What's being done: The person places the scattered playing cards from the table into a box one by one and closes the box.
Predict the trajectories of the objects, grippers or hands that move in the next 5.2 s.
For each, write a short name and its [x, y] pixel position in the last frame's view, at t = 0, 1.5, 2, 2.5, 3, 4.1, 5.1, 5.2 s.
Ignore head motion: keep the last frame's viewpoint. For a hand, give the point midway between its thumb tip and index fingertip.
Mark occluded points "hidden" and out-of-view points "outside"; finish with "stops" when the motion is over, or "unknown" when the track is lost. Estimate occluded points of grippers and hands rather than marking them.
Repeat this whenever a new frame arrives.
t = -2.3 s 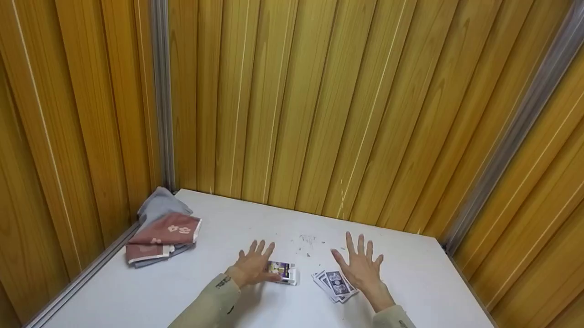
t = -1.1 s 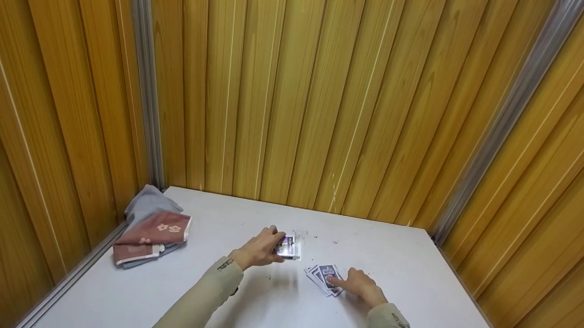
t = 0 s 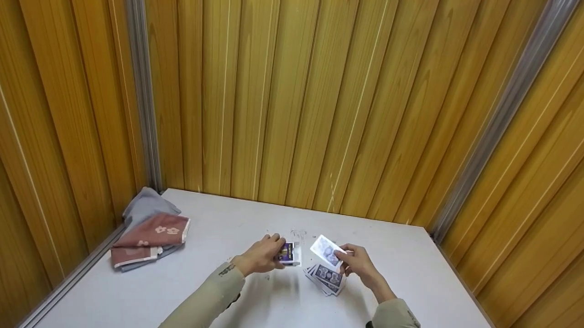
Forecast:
blue-backed playing card: [328, 251] [311, 261] [306, 258] [304, 261] [304, 263] [301, 263] hidden hidden
right hand: [340, 257] [319, 260] [322, 256] [319, 260] [316, 261] [310, 260] [333, 267] [337, 273]

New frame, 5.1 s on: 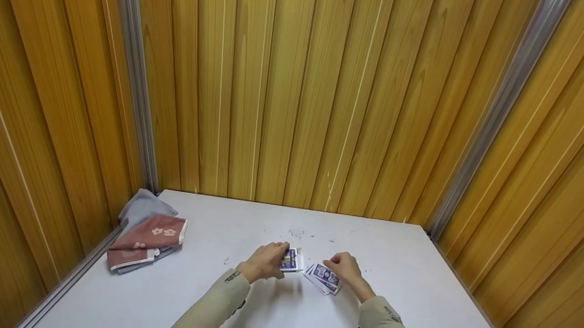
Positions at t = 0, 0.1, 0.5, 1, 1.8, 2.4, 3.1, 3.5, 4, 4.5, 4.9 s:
blue-backed playing card: [326, 275] [326, 275] [333, 275] [333, 262] [313, 265] [309, 263] [304, 264] [301, 265] hidden hidden hidden
right hand: [332, 266] [335, 272] [343, 280] [342, 266] [322, 265] [317, 261] [316, 262] [311, 263] [302, 268] [342, 274] [348, 281]

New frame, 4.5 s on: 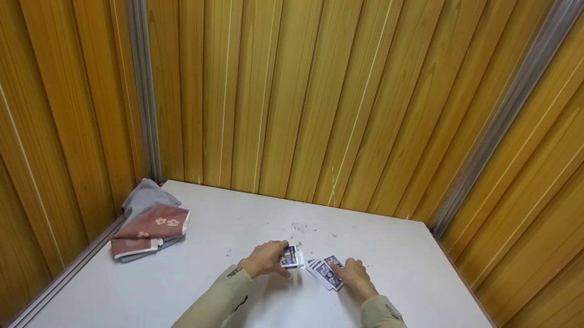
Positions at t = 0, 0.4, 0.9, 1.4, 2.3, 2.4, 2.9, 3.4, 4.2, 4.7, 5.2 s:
blue-backed playing card: [334, 269] [336, 270] [326, 247] [315, 255] [313, 262] [312, 261] [312, 262] [306, 258] [301, 257] hidden hidden
right hand: [344, 269] [350, 276] [334, 255] [323, 260] [319, 262] [318, 262] [319, 264] [320, 259] [312, 260] [302, 268] [335, 273]

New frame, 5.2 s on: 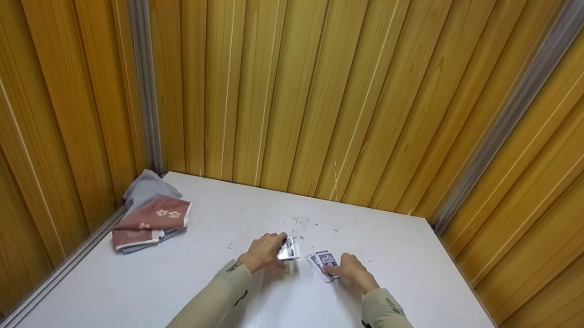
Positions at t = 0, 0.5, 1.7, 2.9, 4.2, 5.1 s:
blue-backed playing card: [328, 262] [328, 252] [310, 256] [305, 255] hidden hidden
right hand: [337, 267] [339, 259] [318, 254] [316, 253] [325, 249] [337, 267]

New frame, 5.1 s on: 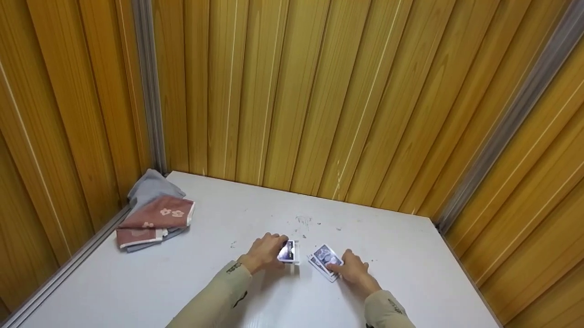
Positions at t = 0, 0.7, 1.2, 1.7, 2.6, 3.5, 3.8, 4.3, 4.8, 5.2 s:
blue-backed playing card: [328, 259] [314, 248] [311, 253] [310, 255] [305, 252] hidden hidden hidden hidden hidden
blue-backed playing card: hidden [328, 269] [328, 269] [328, 269] [328, 269] [324, 264] [326, 264] [328, 248] [317, 255] [313, 257]
right hand: [340, 267] [323, 254] [318, 256] [318, 260] [314, 256] [336, 266] [339, 269] [338, 255] [326, 255] [322, 255]

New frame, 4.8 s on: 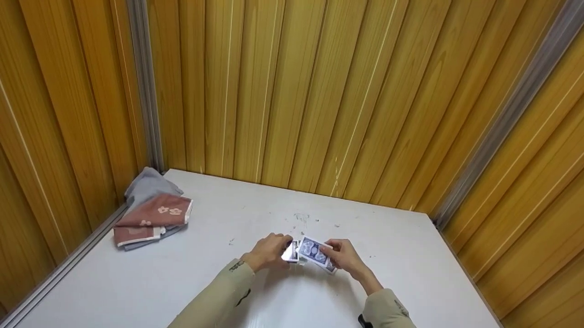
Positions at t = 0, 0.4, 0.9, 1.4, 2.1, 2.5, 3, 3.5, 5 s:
blue-backed playing card: [325, 264] [325, 264] [325, 264] [325, 264] [325, 264] [325, 259] [329, 242] [317, 253] [304, 251]
right hand: [324, 252] [320, 251] [320, 251] [314, 251] [326, 255] [339, 265] [336, 247] [327, 254] [315, 251]

